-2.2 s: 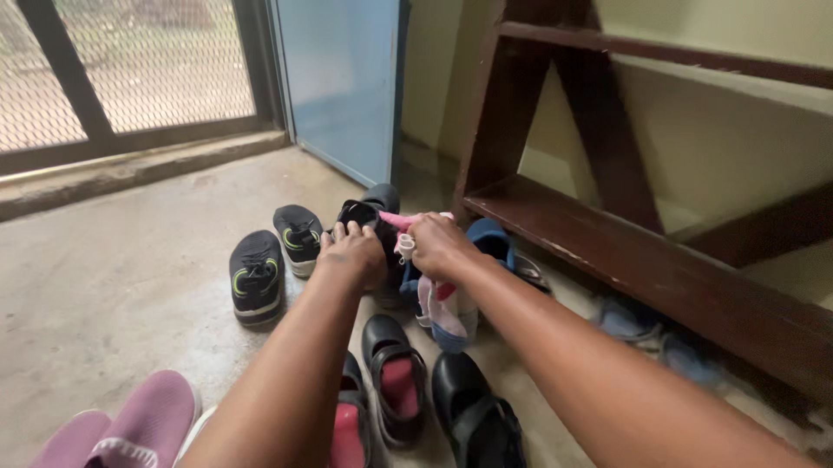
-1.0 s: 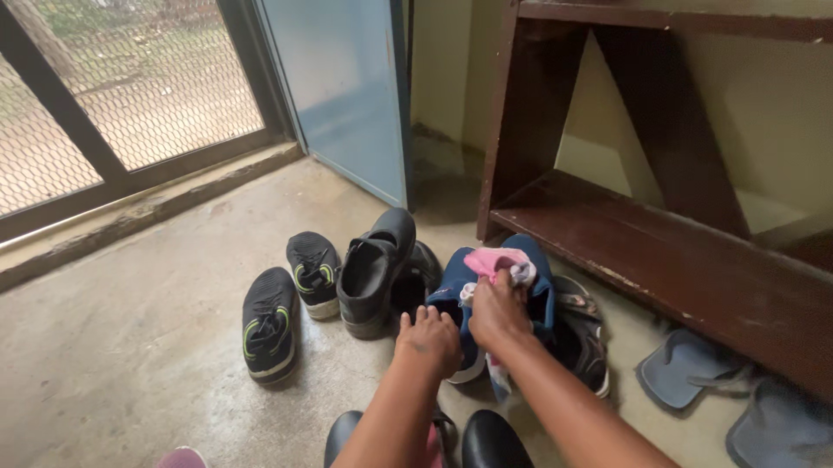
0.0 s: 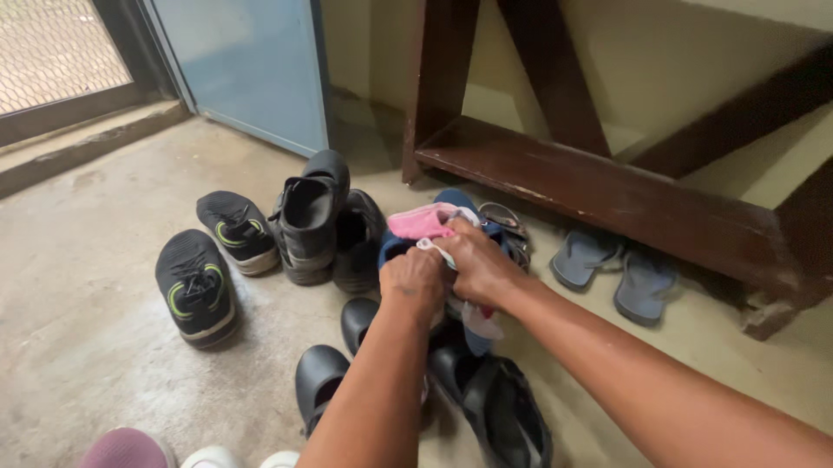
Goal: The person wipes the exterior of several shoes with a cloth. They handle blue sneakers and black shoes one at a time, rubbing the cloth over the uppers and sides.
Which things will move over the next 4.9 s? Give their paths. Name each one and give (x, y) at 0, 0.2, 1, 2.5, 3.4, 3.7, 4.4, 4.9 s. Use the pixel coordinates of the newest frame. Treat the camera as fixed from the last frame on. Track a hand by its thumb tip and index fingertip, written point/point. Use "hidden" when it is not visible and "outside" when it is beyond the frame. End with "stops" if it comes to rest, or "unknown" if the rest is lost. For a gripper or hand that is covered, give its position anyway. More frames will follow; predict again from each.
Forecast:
pink and white cloth: (429, 225) (422, 237) (445, 313) (465, 277) (580, 302) (524, 294) (598, 304) (584, 299)
blue slip-on sneaker: (401, 252) (406, 259) (386, 291) (383, 296) (520, 313) (468, 312) (490, 321) (499, 341)
blue slip-on sneaker: (462, 221) (483, 249) (474, 318) (465, 322) (600, 368) (606, 336) (610, 367) (595, 376)
left hand: (442, 278)/(435, 270) (439, 285)/(437, 274) (441, 285)/(417, 280) (443, 301)/(424, 306) (593, 351)/(585, 340) (548, 346)/(531, 334) (559, 349)/(519, 287) (512, 356)/(512, 313)
right hand: (451, 274)/(428, 242) (449, 289)/(439, 275) (421, 262)/(398, 246) (484, 268)/(472, 238) (573, 321)/(573, 309) (525, 318)/(517, 308) (579, 334)/(604, 293) (566, 350)/(578, 308)

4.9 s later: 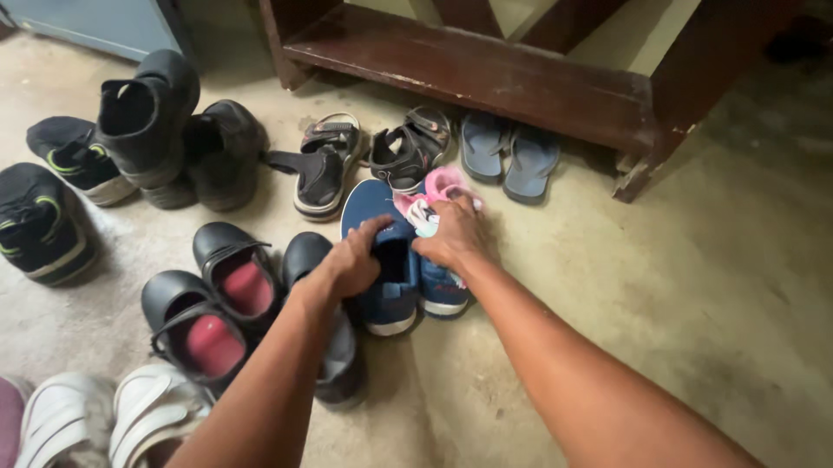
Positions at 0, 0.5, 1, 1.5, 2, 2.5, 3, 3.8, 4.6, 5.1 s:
pink and white cloth: (435, 198) (439, 205) (429, 193) (466, 197) (426, 211) (436, 220) (387, 200) (413, 209) (392, 231) (397, 250)
blue slip-on sneaker: (381, 255) (381, 259) (369, 253) (379, 262) (373, 260) (372, 257) (372, 277) (397, 289) (389, 281) (387, 279)
left hand: (374, 264)/(377, 224) (459, 275)/(401, 221) (444, 260)/(395, 214) (438, 277)/(392, 220) (436, 276)/(396, 226) (437, 280)/(385, 223) (429, 271)/(391, 223) (412, 255)/(370, 219) (431, 278)/(358, 234) (434, 281)/(360, 233)
right hand: (420, 249)/(432, 207) (430, 233)/(437, 226) (407, 225)/(416, 214) (454, 203)/(468, 181) (427, 242)/(413, 224) (472, 248)/(460, 239) (403, 245)/(402, 232) (392, 244)/(391, 241) (399, 269)/(400, 265) (411, 255)/(415, 257)

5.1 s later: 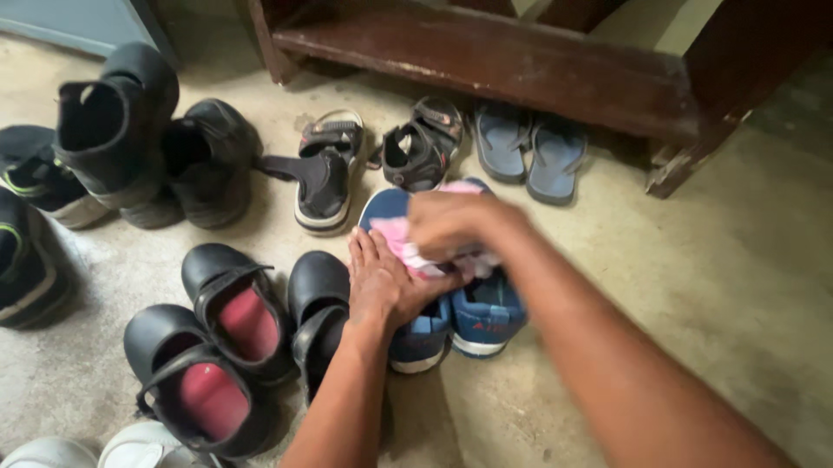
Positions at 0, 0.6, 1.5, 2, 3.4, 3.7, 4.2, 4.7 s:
pink and white cloth: (416, 247) (472, 180) (510, 207) (511, 198) (489, 207) (483, 246) (475, 230) (407, 240)
blue slip-on sneaker: (406, 279) (397, 253) (396, 250) (396, 255) (408, 274) (407, 276) (407, 281) (413, 316)
left hand: (461, 280)/(373, 227) (480, 263)/(434, 199) (470, 246)/(441, 208) (470, 251)/(446, 210) (502, 286)/(437, 226) (488, 287)/(444, 229) (494, 280)/(431, 220) (389, 251)/(375, 232)
right hand: (433, 252)/(437, 253) (469, 223)/(466, 207) (471, 203)/(468, 171) (456, 209)/(442, 179) (485, 228)/(475, 189) (501, 267)/(462, 247) (488, 251)/(455, 226) (405, 273)/(381, 243)

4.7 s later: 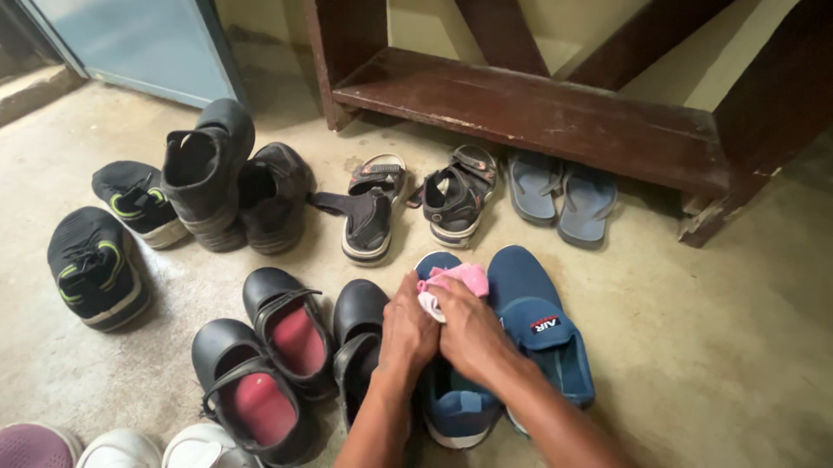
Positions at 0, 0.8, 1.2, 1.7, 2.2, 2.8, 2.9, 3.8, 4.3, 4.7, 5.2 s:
pink and white cloth: (450, 285) (450, 253) (471, 303) (574, 285) (533, 257) (468, 265) (468, 247) (466, 309) (446, 250) (472, 236) (498, 272)
blue slip-on sneaker: (452, 358) (463, 354) (461, 357) (469, 337) (469, 305) (454, 306) (458, 304) (465, 290) (438, 278) (450, 278) (443, 269)
blue slip-on sneaker: (540, 331) (540, 331) (540, 331) (540, 331) (542, 309) (539, 330) stops
left hand: (433, 294)/(421, 275) (451, 314)/(424, 273) (446, 314)/(425, 273) (473, 324)/(431, 287) (482, 271)/(455, 244) (457, 314)/(426, 281) (455, 322)/(417, 285) (460, 323)/(436, 285) (461, 313)/(449, 273) (467, 303)/(442, 265) (493, 341)/(430, 265)
right hand: (447, 316)/(426, 286) (457, 271)/(437, 238) (491, 327)/(459, 310) (563, 299)/(571, 289) (524, 277)/(538, 241) (471, 280)/(455, 257) (471, 264)/(463, 230) (489, 321)/(475, 309) (463, 270)/(457, 243) (488, 253)/(483, 218) (506, 275)/(506, 247)

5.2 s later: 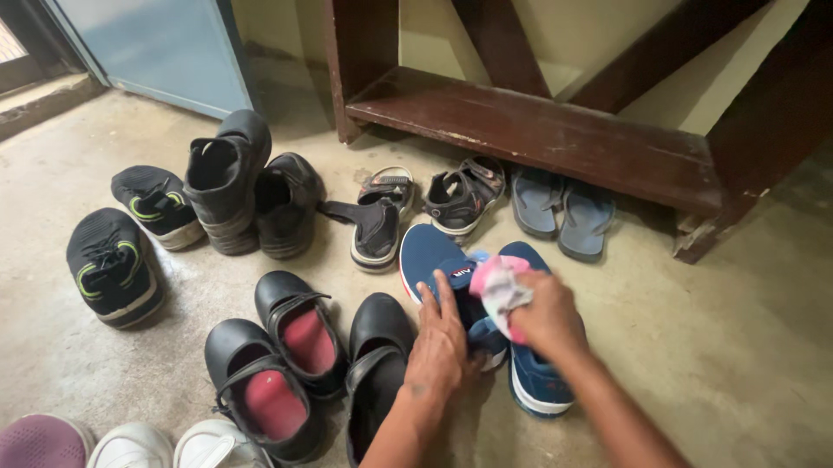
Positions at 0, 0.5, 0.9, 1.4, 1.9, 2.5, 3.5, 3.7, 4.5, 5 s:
pink and white cloth: (501, 290) (495, 295) (536, 228) (500, 272) (501, 281) (462, 271) (576, 323) (554, 303) (514, 306) (515, 305)
blue slip-on sneaker: (446, 286) (455, 281) (472, 288) (479, 319) (489, 325) (482, 308) (480, 322) (473, 323) (451, 302) (451, 304)
blue slip-on sneaker: (536, 335) (536, 335) (536, 335) (536, 335) (536, 335) (536, 335) (568, 385) (544, 367) (526, 354) (526, 354)
left hand: (495, 359)/(434, 282) (485, 344)/(428, 271) (483, 369)/(461, 288) (491, 367)/(437, 268) (494, 359)/(436, 281) (487, 351)/(443, 285) (510, 380)/(456, 332) (529, 358)/(452, 282) (531, 365)/(453, 269) (529, 370)/(455, 274)
right hand: (509, 293)/(509, 266) (491, 314)/(494, 279) (546, 240)/(550, 233) (495, 295)/(486, 278) (499, 311)/(483, 298) (478, 305)/(455, 296) (561, 370)/(572, 331) (526, 339)/(542, 304) (539, 327)/(512, 318) (538, 326)/(526, 321)

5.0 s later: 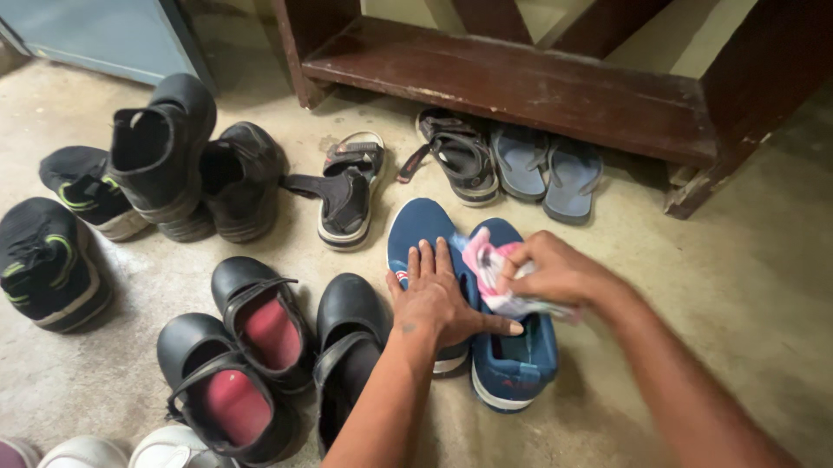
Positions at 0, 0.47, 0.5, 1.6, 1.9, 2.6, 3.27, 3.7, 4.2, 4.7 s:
pink and white cloth: (496, 270) (483, 254) (485, 262) (539, 200) (536, 230) (530, 248) (546, 262) (386, 253) (367, 259) (351, 247)
blue slip-on sneaker: (427, 273) (427, 274) (428, 273) (416, 271) (415, 279) (412, 280) (410, 278) (402, 273) (403, 261) (415, 265)
blue slip-on sneaker: (508, 321) (508, 321) (508, 321) (502, 278) (494, 282) (492, 266) (492, 267) (490, 250) stops
left hand: (512, 338)/(430, 241) (517, 329)/(430, 240) (516, 330)/(430, 241) (524, 298)/(426, 244) (535, 368)/(479, 247) (514, 344)/(478, 243) (512, 337)/(474, 242) (469, 279)/(419, 265) (480, 299)/(397, 266) (463, 302)/(410, 270)
right hand: (521, 290)/(508, 286) (505, 277)/(491, 269) (509, 286)/(493, 278) (534, 241)/(533, 208) (529, 273)/(525, 245) (544, 251)/(529, 245) (546, 256)/(559, 247) (407, 267)/(396, 239) (389, 274)/(371, 262) (375, 265)/(358, 252)

